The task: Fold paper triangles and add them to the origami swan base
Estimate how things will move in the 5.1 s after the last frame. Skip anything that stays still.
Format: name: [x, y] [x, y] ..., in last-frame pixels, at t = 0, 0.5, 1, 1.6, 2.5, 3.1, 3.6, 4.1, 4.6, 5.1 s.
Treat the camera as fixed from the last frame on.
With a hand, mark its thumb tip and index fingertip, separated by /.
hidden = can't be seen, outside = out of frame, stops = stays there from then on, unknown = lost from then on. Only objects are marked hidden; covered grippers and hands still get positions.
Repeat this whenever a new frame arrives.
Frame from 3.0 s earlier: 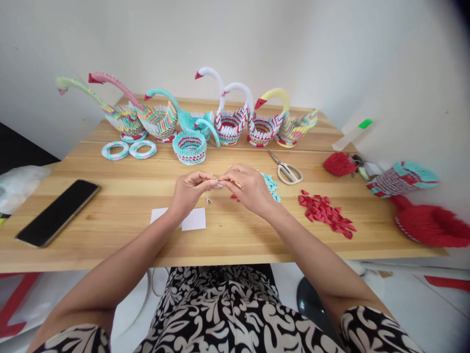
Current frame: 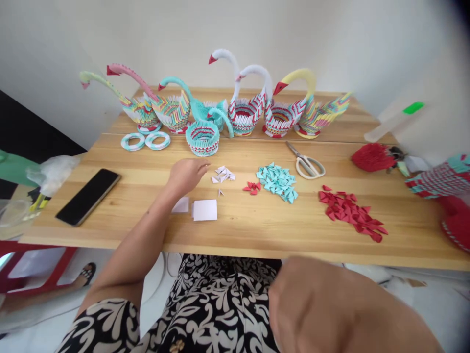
right hand: outside [208, 218]/[205, 214] [206, 217]/[206, 218] [226, 205]/[219, 194] [237, 173]/[227, 163] [231, 170]/[221, 167] [236, 168]/[229, 169] [231, 174]/[226, 175] [224, 186]/[217, 176] [223, 185]/[215, 178]

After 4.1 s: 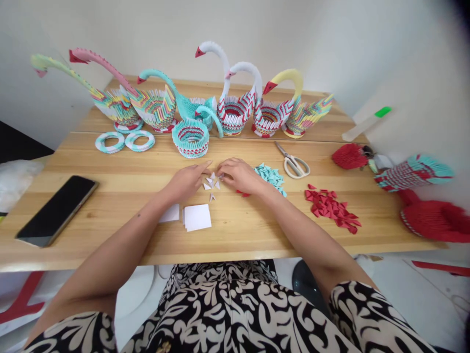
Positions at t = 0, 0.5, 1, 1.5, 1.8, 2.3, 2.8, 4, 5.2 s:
turquoise, red and white origami swan base: [191, 137] [191, 137] [191, 137] [191, 137] [191, 137] [191, 137] [191, 137] [183, 119] [205, 147]
pile of white paper triangles: [212, 181] [211, 184] [208, 184] [224, 176] [224, 176] [231, 174] [221, 180] [213, 181] [213, 181]
left hand: [200, 178]/[212, 161] [199, 177]/[211, 160] [198, 178]/[210, 161] [201, 179]/[211, 171] [206, 186]/[212, 169] [235, 179]/[241, 168] [228, 184]/[230, 178] [174, 133]/[160, 111] [193, 177]/[202, 162]
right hand: [222, 177]/[217, 177] [216, 189]/[208, 179] [215, 189]/[207, 182] [218, 199]/[213, 200] [250, 181]/[242, 177] [238, 198]/[233, 195] [241, 207]/[237, 202] [207, 135]/[207, 114] [219, 168]/[226, 130]

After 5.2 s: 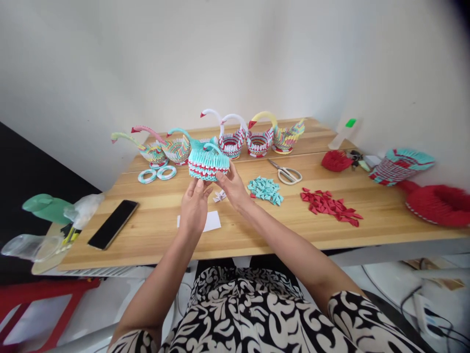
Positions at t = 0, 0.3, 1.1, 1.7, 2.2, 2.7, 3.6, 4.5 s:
turquoise, red and white origami swan base: [209, 164] [200, 164] [200, 172] [206, 169] [215, 175] stops
left hand: [202, 179]/[208, 173] [194, 166]/[199, 158] [183, 161]/[199, 159] [208, 174]/[207, 165] [213, 178]/[215, 174] stops
right hand: [217, 173]/[221, 153] [216, 175]/[218, 155] [228, 191]/[229, 189] [234, 178]/[235, 178] [234, 174]/[236, 175] [233, 177]/[233, 176] [237, 170]/[238, 170] [233, 179]/[233, 179]

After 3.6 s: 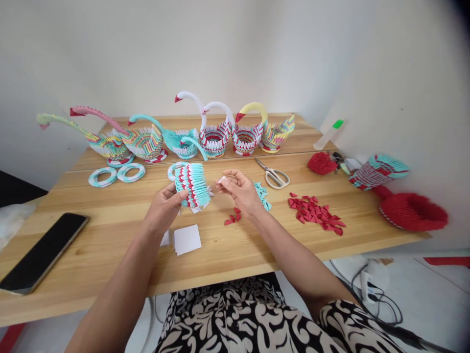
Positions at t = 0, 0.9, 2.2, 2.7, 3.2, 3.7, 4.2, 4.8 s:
turquoise, red and white origami swan base: [192, 184] [191, 184] [193, 187] [193, 188] [192, 185] [194, 184] [196, 184] [179, 177]
white folded paper triangle: [222, 180] [220, 187] [212, 192] [212, 193] [210, 188] [209, 192] [208, 193] hidden
left hand: [190, 191]/[192, 180] [191, 190]/[194, 182] [193, 193]/[197, 185] [192, 193]/[196, 185] [197, 193]/[197, 183] [203, 196]/[199, 184] [203, 196]/[199, 185] [176, 180]/[176, 169]
right hand: [222, 180]/[223, 176] [216, 189]/[216, 187] [213, 189]/[212, 191] [213, 190]/[212, 190] [212, 189]/[210, 184] [211, 191]/[211, 192] [209, 193]/[211, 195] [217, 190]/[213, 189]

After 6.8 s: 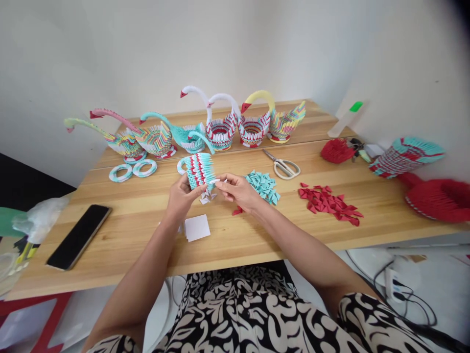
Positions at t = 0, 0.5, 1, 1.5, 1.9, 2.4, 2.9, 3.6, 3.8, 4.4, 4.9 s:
white folded paper triangle: hidden hidden [226, 188] [228, 181] [230, 175] [231, 169] [228, 171] [227, 171] [225, 173] [222, 176] [219, 179]
left hand: [210, 186]/[203, 175] [212, 187]/[205, 176] [210, 184]/[204, 177] [210, 185]/[205, 175] [206, 181]/[202, 174] [203, 179]/[199, 172] [204, 181]/[200, 171] stops
right hand: [216, 183]/[214, 183] [218, 183]/[219, 183] [219, 181]/[218, 186] [216, 180]/[216, 186] [223, 171]/[218, 173] [228, 172]/[228, 163] [228, 173]/[225, 165] [228, 172]/[226, 155] [227, 173]/[223, 169] [224, 175]/[221, 172] [222, 177]/[220, 179]

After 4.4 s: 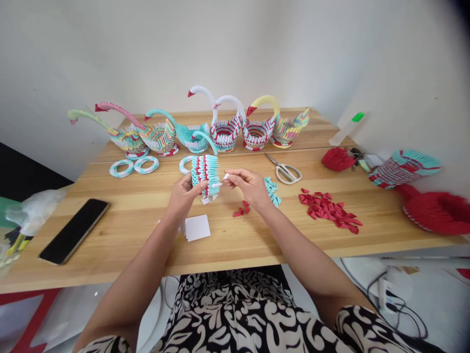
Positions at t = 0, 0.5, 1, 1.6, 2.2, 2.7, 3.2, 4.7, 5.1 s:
turquoise, red and white origami swan base: [205, 175] [206, 174] [207, 175] [207, 176] [206, 176] [207, 176] [207, 176] [191, 170] [198, 173]
white folded paper triangle: [226, 176] [223, 180] [221, 183] [221, 184] [219, 183] [218, 184] [218, 184] [203, 172] [211, 176]
left hand: [210, 180]/[207, 176] [210, 182]/[207, 177] [211, 183]/[209, 177] [210, 184]/[208, 179] [211, 183]/[209, 179] [213, 184]/[210, 180] [213, 185]/[210, 178] [194, 174]/[194, 167] [202, 177]/[200, 171]
right hand: [228, 175]/[225, 173] [226, 177]/[223, 180] [225, 180]/[224, 186] [224, 182]/[223, 188] [222, 180]/[220, 185] [221, 182]/[221, 189] [221, 183]/[221, 187] [223, 177]/[221, 173] [233, 176]/[229, 171]

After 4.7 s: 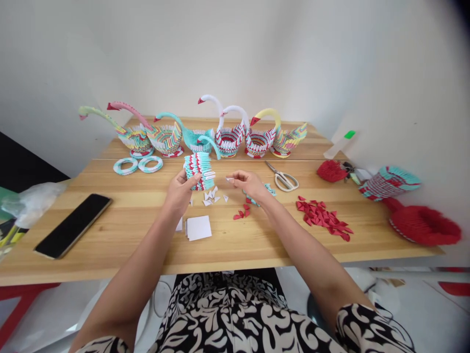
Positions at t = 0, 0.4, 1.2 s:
turquoise, red and white origami swan base: [198, 171] [205, 174] [211, 177]
white folded paper triangle: [210, 174] [217, 178] [221, 182]
left hand: [202, 175]/[201, 168] [209, 178]/[207, 172] [215, 182]/[212, 176]
right hand: [227, 180]/[224, 177] [237, 179]/[233, 174] [235, 180]/[237, 183]

